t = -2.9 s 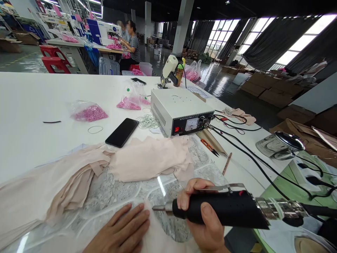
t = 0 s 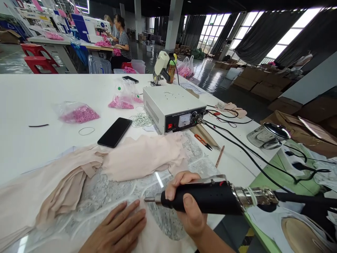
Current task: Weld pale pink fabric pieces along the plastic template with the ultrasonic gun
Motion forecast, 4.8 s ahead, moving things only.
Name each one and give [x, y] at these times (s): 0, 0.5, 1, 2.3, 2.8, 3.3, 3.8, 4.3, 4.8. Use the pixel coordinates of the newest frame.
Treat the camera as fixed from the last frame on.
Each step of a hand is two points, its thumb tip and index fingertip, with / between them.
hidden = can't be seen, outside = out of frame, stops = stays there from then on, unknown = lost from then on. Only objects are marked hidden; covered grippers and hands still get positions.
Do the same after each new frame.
black ultrasonic welding gun: [205, 198] [206, 200] [209, 202] [215, 207] [234, 213] [231, 221] [247, 231] outside outside
left hand: [132, 233]/[146, 222] [131, 233]/[146, 222] [130, 234]/[147, 222] [139, 246]/[152, 226] [144, 251]/[155, 227] [144, 251]/[158, 230] outside/[158, 231] outside/[161, 242] outside/[164, 247]
right hand: [187, 194]/[183, 186] [187, 197]/[183, 189] [189, 197]/[186, 190] [194, 205]/[190, 196] [213, 209]/[205, 199] [208, 221]/[201, 206] [220, 229]/[211, 214] outside outside

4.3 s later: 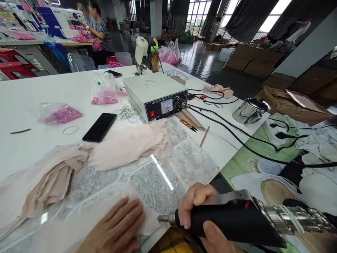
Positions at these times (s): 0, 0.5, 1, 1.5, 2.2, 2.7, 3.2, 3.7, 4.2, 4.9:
black ultrasonic welding gun: [232, 221] [236, 229] [205, 211] [198, 208] [247, 244] [215, 221] [212, 220] [207, 219] [239, 224] [246, 222]
pale pink fabric piece: [97, 225] [97, 225] [97, 225] [97, 225] [97, 225] [97, 225] [97, 225] [97, 225] [88, 227] [90, 224]
left hand: [137, 235]/[146, 215] [138, 240]/[148, 219] [139, 241]/[149, 219] [140, 244]/[149, 220] [143, 242]/[153, 220] [144, 244]/[153, 220] [143, 243]/[153, 220] [144, 244]/[152, 220] [135, 229]/[144, 208] [139, 234]/[147, 207]
right hand: [209, 225]/[198, 207] [210, 229]/[200, 209] [182, 212]/[177, 195] [177, 212]/[175, 196] [220, 240]/[206, 219] [191, 222]/[186, 203] [186, 223]/[183, 204] [181, 220]/[180, 205] [216, 215]/[207, 203] [221, 216]/[209, 202]

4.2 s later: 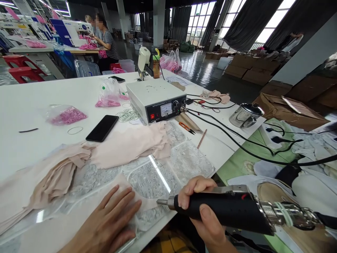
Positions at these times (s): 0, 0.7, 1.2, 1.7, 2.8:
black ultrasonic welding gun: [225, 209] [232, 208] [235, 217] [237, 213] [208, 207]
left hand: [133, 224]/[142, 204] [136, 227]/[145, 203] [154, 231]/[156, 206] [161, 236]/[160, 205] [160, 235]/[159, 207]
right hand: [206, 203]/[198, 194] [210, 204]/[201, 193] [212, 209]/[203, 201] [214, 210]/[204, 196] [182, 206]/[180, 195]

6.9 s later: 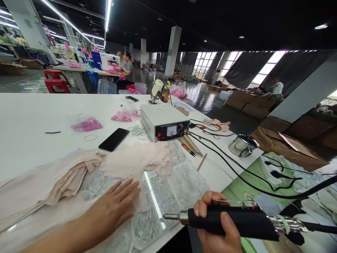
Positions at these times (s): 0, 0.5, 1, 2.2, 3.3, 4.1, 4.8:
black ultrasonic welding gun: [232, 220] [228, 213] [209, 192] [217, 191] [217, 190] [209, 187] [211, 190]
pale pink fabric piece: [84, 221] [95, 219] [94, 220] [113, 205] stops
left hand: [132, 210]/[141, 195] [131, 224]/[148, 207] [143, 189]/[138, 192] [152, 186]/[159, 185] [151, 187]/[155, 188] [153, 191]/[159, 196] [152, 187]/[159, 186]
right hand: [226, 212]/[215, 202] [218, 201]/[211, 193] [199, 184]/[195, 178] [207, 180]/[204, 176] [208, 179]/[205, 175] [202, 178]/[197, 174] [204, 182]/[198, 177]

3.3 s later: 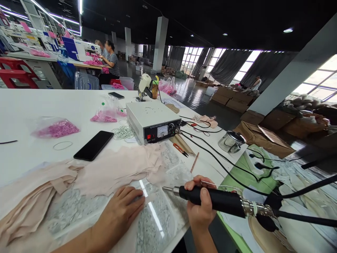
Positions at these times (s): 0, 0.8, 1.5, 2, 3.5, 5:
black ultrasonic welding gun: [215, 200] [207, 198] [210, 202] [210, 202] [210, 201] [214, 203]
left hand: [141, 203]/[146, 201] [144, 207]/[151, 211] [142, 202]/[151, 198] [143, 207]/[153, 203] [144, 207]/[154, 210] [142, 205]/[156, 206]
right hand: [205, 188]/[201, 183] [199, 188]/[193, 183] [201, 193]/[195, 187] [201, 192]/[195, 186] [200, 192]/[194, 185] [204, 193]/[197, 188]

